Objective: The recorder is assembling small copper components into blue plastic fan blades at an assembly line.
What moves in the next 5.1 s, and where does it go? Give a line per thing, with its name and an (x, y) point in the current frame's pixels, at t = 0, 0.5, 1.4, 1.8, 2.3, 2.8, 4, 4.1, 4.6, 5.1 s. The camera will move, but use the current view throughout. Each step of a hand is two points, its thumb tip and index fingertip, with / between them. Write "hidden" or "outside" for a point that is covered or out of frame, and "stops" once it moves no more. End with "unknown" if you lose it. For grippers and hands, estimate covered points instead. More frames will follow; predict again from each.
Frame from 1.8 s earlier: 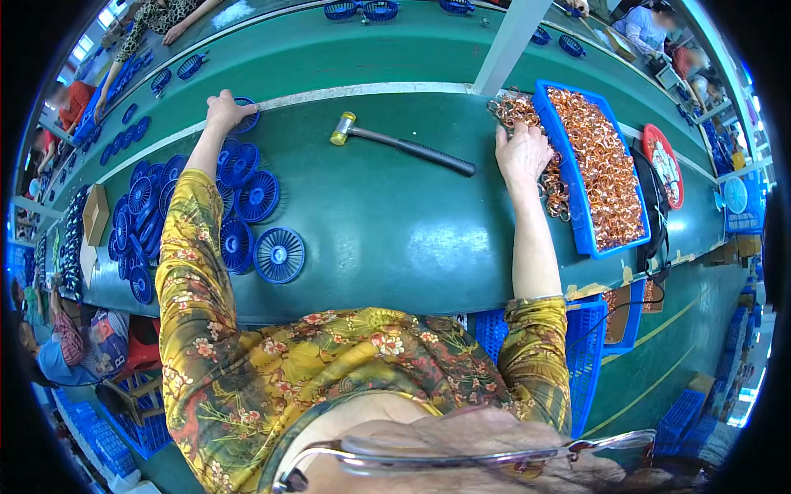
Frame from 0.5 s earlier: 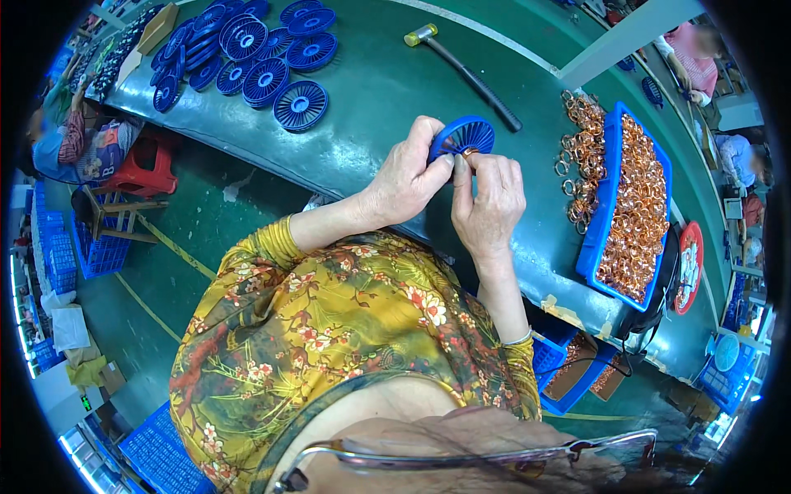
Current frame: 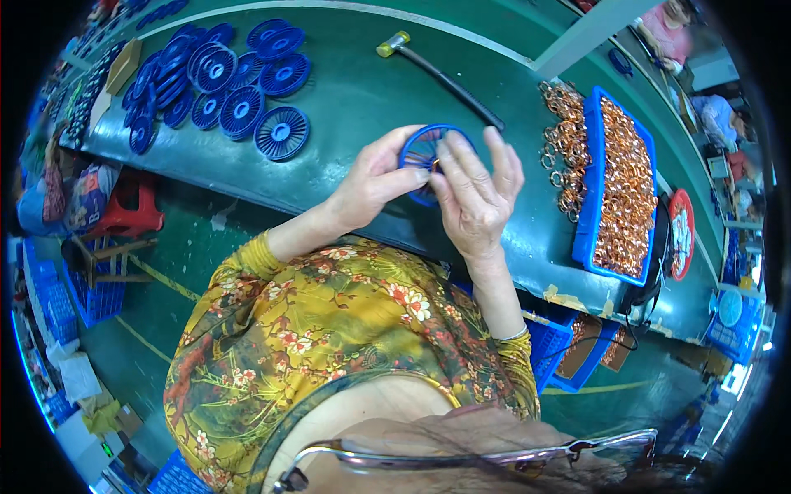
round blue plastic fan grille: (282, 132) (282, 132) (282, 132) (285, 126) (291, 114) (384, 131) (407, 216) (408, 214) (407, 193) (367, 217)
small copper ring: hidden hidden hidden (528, 164) (512, 158) (444, 164) hidden hidden (414, 192) hidden
left hand: (426, 170)/(436, 130) (430, 185)/(435, 150) (333, 151)/(315, 111) (300, 136)/(289, 112) (289, 116)/(288, 103) (369, 117)/(369, 118) (420, 212)/(437, 171) (421, 209)/(439, 171) (403, 180)/(416, 164) (373, 205)/(384, 189)
right hand: (432, 175)/(442, 151) (489, 157)/(499, 142) (520, 159)/(523, 161) (521, 158)/(531, 162) (506, 167)/(513, 165) (436, 178)/(449, 175) (407, 220)/(404, 200) (409, 218)/(404, 196) (407, 203)/(418, 177) (370, 220)/(381, 202)

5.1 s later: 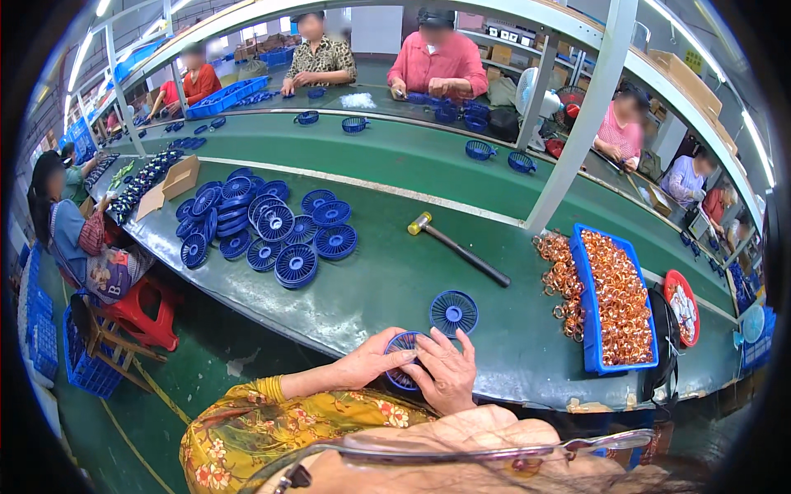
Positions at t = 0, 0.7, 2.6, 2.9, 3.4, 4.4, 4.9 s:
round blue plastic fan grille: (407, 361) (403, 365) (403, 361) (411, 365) (404, 310) (394, 311) (394, 311)
round blue plastic fan grille: (295, 264) (295, 264) (295, 264) (295, 264) (295, 264) (300, 258) (404, 332)
small copper ring: hidden hidden hidden hidden hidden (501, 324) (415, 334)
left hand: (411, 351)/(418, 341) (401, 371)/(401, 341) (401, 378)/(403, 344) (406, 382)/(408, 348) (413, 337)/(419, 310) (307, 272)/(298, 267) (386, 323)/(397, 315)
right hand: (407, 365)/(417, 349) (408, 364)/(414, 342) (413, 373)/(423, 343) (414, 377)/(428, 352) (551, 317)/(560, 322) (491, 336)/(495, 331) (407, 345)/(415, 343)

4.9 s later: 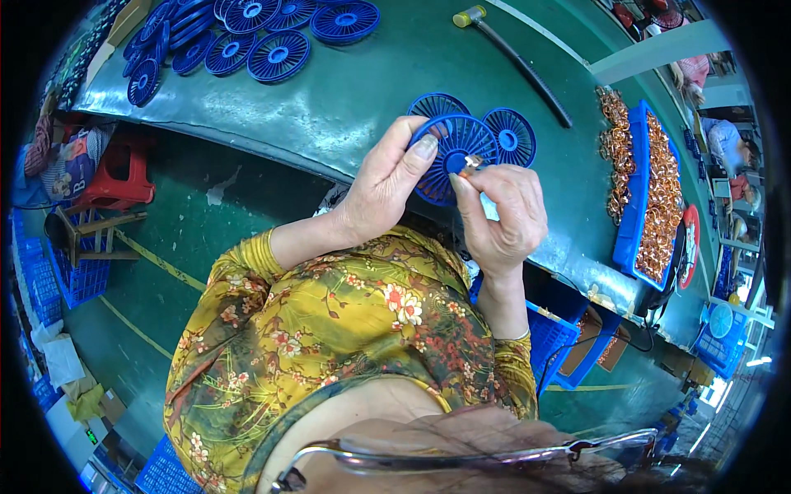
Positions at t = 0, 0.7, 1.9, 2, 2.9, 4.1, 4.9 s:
yellow-headed mallet with black handle: (519, 64) (519, 64) (519, 64) (519, 64) (519, 64) (519, 64) (505, 51)
round blue plastic fan grille: (455, 159) (445, 176) (376, 92) stops
round blue plastic fan grille: (278, 56) (278, 56) (278, 56) (278, 56) (286, 37) (441, 133) (323, 59)
small copper ring: (470, 164) (440, 177) hidden hidden hidden hidden hidden
small copper ring: hidden hidden (594, 160) (599, 160) (540, 146) (453, 139) hidden
left hand: (428, 141)/(442, 130) (433, 176)/(443, 125) (394, 126)/(393, 88) (379, 108)/(369, 68) (296, 42)/(281, 34) (425, 150)/(426, 114) (326, 78)/(322, 49)
right hand: (454, 178)/(471, 179) (438, 189)/(449, 164) (597, 153)/(597, 157) (600, 151)/(602, 154) (524, 155)/(536, 156) (439, 145)/(459, 126) (534, 89)/(544, 77)

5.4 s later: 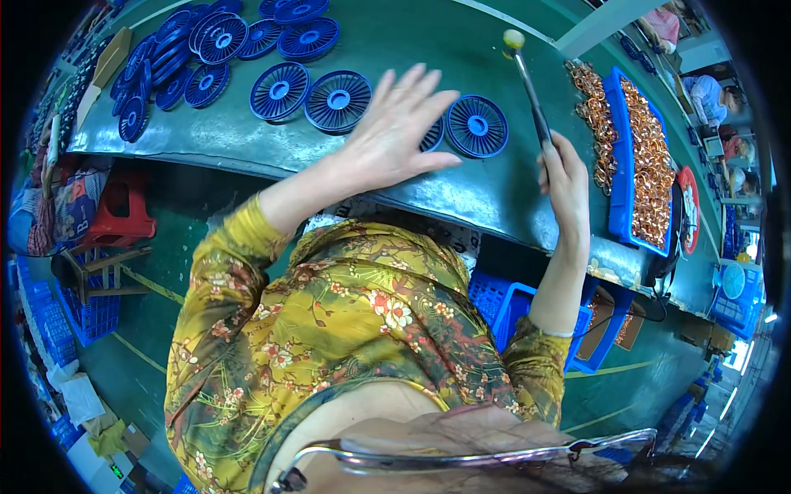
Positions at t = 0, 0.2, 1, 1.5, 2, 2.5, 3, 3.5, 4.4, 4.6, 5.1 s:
yellow-headed mallet with black handle: (533, 101) (571, 151) (523, 172) (500, 172) (442, 168) (524, 140) (427, 147) (442, 117) (539, 101) (562, 119) (576, 124)
round blue plastic fan grille: (476, 126) (481, 128) (484, 132) (496, 133) (496, 133) (496, 133) (496, 133) (496, 133) (496, 133) (496, 133) outside
round blue plastic fan grille: (426, 131) (426, 131) (418, 128) (415, 126) (480, 60) stops
round blue plastic fan grille: (339, 100) (339, 100) (339, 100) (339, 100) (339, 100) (373, 125) (437, 96) (437, 96) (437, 96) (436, 96) outside
round blue plastic fan grille: (281, 90) (281, 90) (281, 90) (281, 90) (281, 90) (281, 90) (281, 90) (331, 119) (413, 150) (470, 159) outside
left hand: (448, 156)/(451, 88) (480, 159)/(493, 85) (468, 156)/(488, 66) (416, 157)/(431, 62) (378, 136)/(382, 40) (379, 154)/(382, 62) (364, 140)/(347, 53) (350, 147)/(331, 63) (412, 198)/(444, 134) (462, 209)/(501, 166) (467, 5)/outside
right hand: (544, 144)/(542, 134) (578, 204)/(579, 176) (542, 227)/(546, 197) (523, 232)/(529, 196) (489, 226)/(483, 192) (524, 217)/(528, 181) (481, 198)/(475, 167) (495, 188)/(493, 157) (559, 160)/(568, 145) (572, 167)/(581, 159) (580, 137)/(586, 131)

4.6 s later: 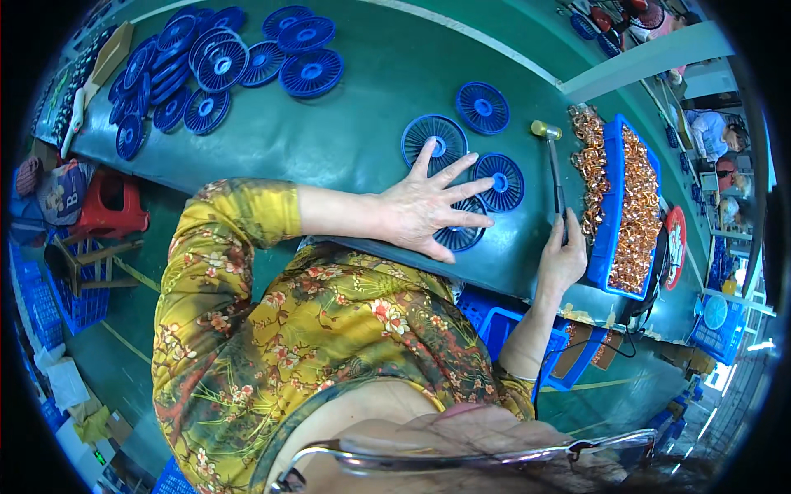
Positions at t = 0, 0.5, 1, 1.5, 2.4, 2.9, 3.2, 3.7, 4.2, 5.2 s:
round blue plastic fan grille: (498, 183) (505, 21) (488, 1) (488, 1) hidden hidden hidden hidden hidden hidden
round blue plastic fan grille: (482, 107) (482, 107) (488, 20) outside outside outside outside outside hidden hidden
round blue plastic fan grille: (434, 144) outside outside outside hidden hidden hidden hidden hidden hidden
round blue plastic fan grille: (459, 222) (469, 7) outside outside hidden hidden hidden hidden hidden hidden
round blue plastic fan grille: (305, 35) (305, 35) (305, 35) (301, 37) (461, 153) (461, 168) (462, 173) (456, 170) stops
round blue plastic fan grille: (311, 72) (311, 72) (311, 72) (311, 72) (311, 72) (311, 72) (311, 72) (311, 72) (298, 88) (445, 149)
small copper ring: hidden hidden hidden (524, 183) (465, 160) (464, 170) (465, 185) hidden hidden hidden
small copper ring: hidden hidden hidden hidden hidden hidden hidden hidden (550, 160) (502, 157)
left hand: (447, 255)/(489, 218) (477, 36)/(482, 15) (483, 52)/(485, 27) (325, 54)/(299, 22) (445, 144)/(447, 140) (455, 167)/(462, 134) (467, 183)/(471, 148) (438, 185)/(455, 140) (306, 99)/(300, 70) (426, 123)/(432, 139)
right hand: (559, 217)/(570, 209) (573, 185)/(580, 177) (575, 175)/(577, 181) (515, 177)/(524, 176) (458, 179)/(467, 171) (460, 182)/(474, 156) (488, 194)/(494, 166) (577, 175)/(580, 185) (539, 163)/(548, 164) (488, 168)/(495, 164)

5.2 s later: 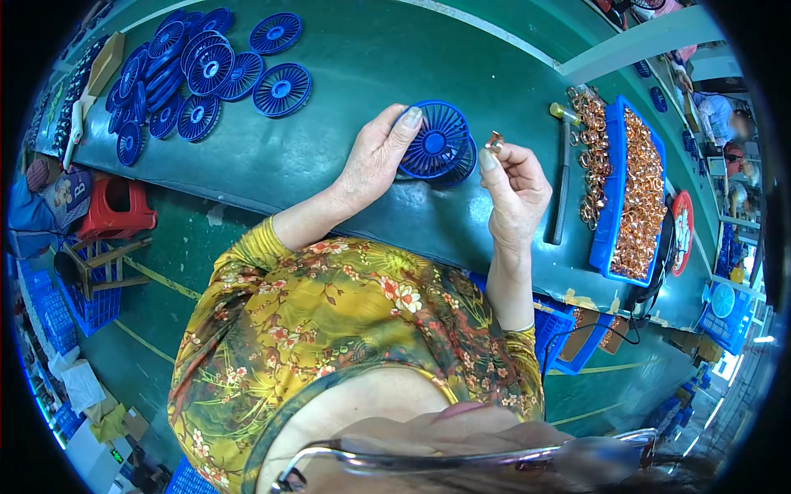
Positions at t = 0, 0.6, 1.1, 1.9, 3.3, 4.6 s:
round blue plastic fan grille: (433, 140) (428, 133) (444, 143) (457, 135) (385, 107) (352, 130)
small copper ring: (494, 143) (499, 146) (467, 155) (461, 141) hidden hidden
left hand: (414, 112)/(424, 128) (408, 107)/(418, 124) (424, 115)/(432, 129) (444, 160)/(436, 136) (375, 125)/(381, 94) (438, 279)/(471, 266)
right hand: (480, 155)/(488, 150) (482, 161)/(496, 155) (457, 168)/(473, 168) (460, 146)/(475, 145) (524, 341)/(554, 272) (574, 155)/(581, 168)

